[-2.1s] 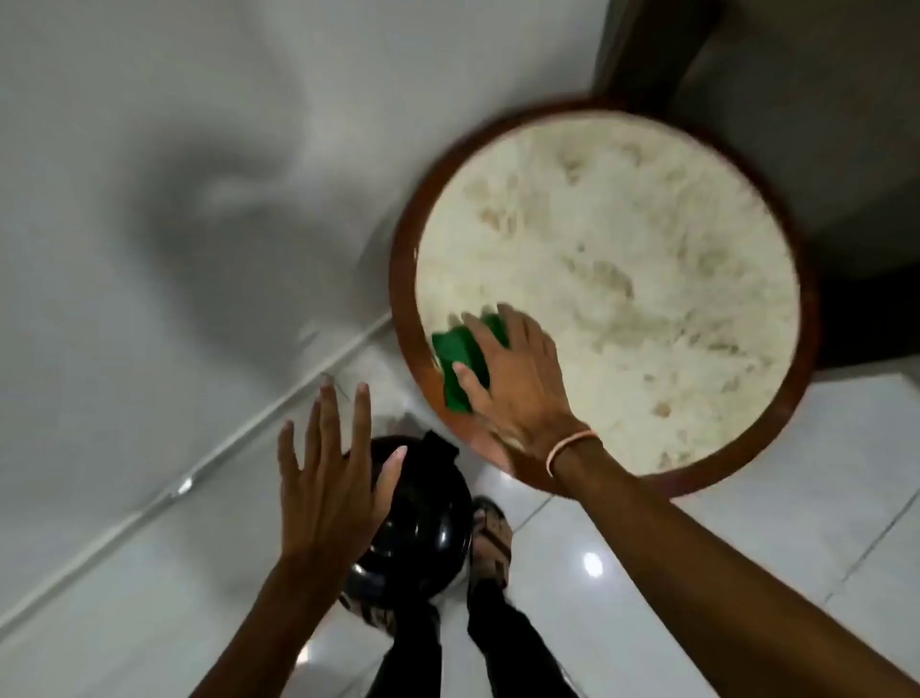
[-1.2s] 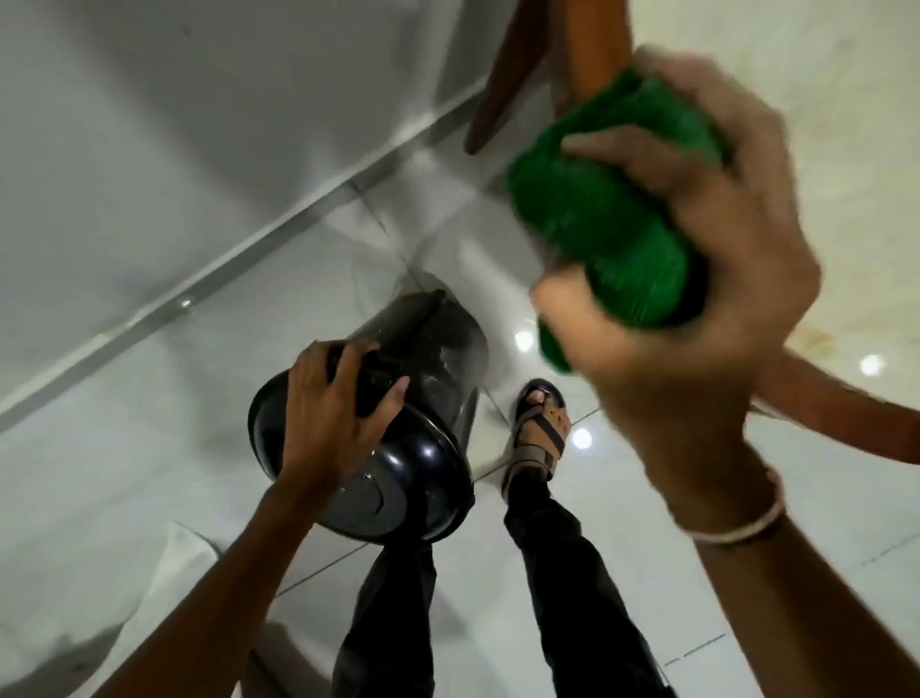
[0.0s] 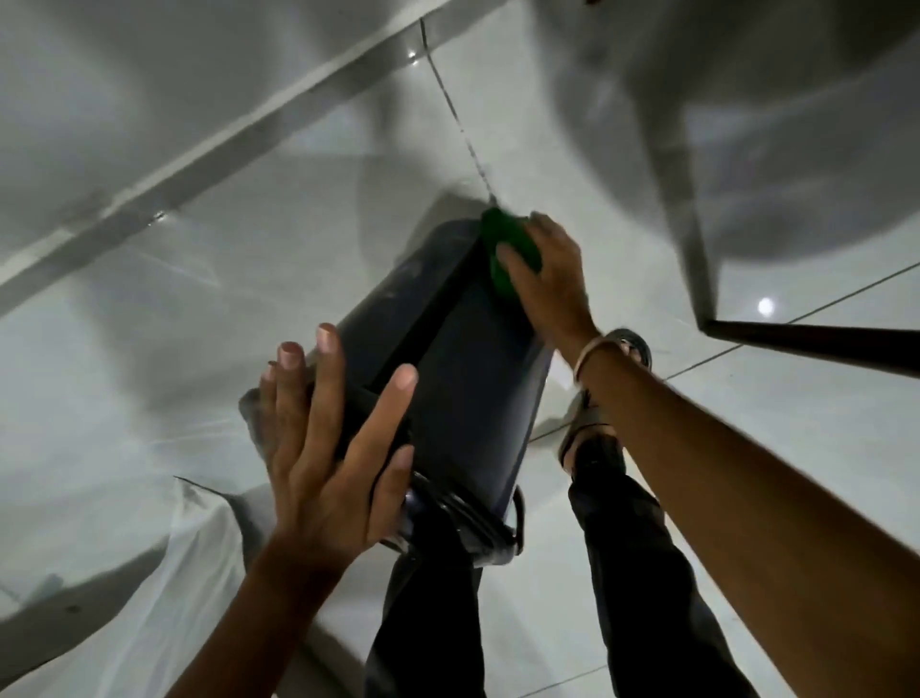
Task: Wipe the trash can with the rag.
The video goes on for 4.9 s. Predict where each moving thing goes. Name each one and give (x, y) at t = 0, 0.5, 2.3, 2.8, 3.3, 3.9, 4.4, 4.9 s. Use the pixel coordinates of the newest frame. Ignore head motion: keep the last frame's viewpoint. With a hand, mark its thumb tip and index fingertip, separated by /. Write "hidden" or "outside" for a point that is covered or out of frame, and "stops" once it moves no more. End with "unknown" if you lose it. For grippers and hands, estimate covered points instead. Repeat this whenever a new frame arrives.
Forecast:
green rag: (509, 253) (495, 264) hidden (513, 289) (515, 284) (545, 322) (533, 331) (555, 384)
black pedal trash can: (420, 391) (433, 393) hidden hidden (393, 338) (441, 408) (426, 445) (458, 462)
left hand: (399, 437)/(396, 358) (418, 463)/(415, 387) unknown
right hand: (494, 246)/(508, 224) (481, 252)/(479, 231) unknown

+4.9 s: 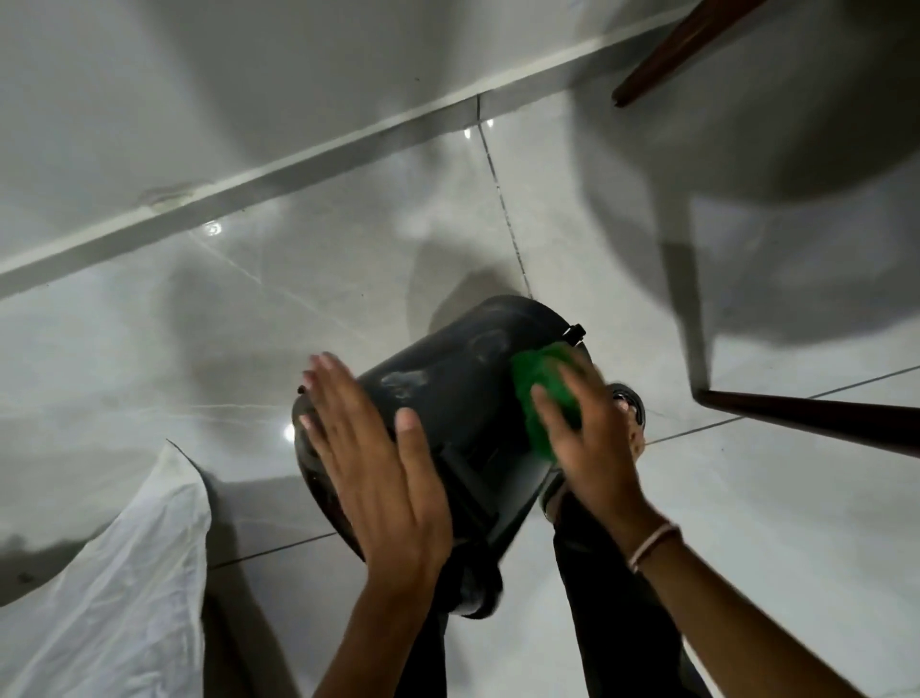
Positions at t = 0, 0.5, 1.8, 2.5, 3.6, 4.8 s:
green rag: (545, 397) (534, 499) (498, 565) (487, 480) (492, 474) (663, 384)
black pedal trash can: (446, 435) (468, 492) (463, 490) (487, 478) (494, 473) (530, 460)
left hand: (394, 415)/(318, 361) (376, 497)/(312, 461) (359, 476)/(368, 406) (431, 440)/(413, 379) (443, 481)/(431, 415) (605, 429)/(540, 459)
right hand: (532, 389)/(537, 360) (526, 515)/(513, 481) (457, 589)/(452, 582) (476, 474)/(478, 420) (484, 451)/(482, 420) (695, 361)/(669, 352)

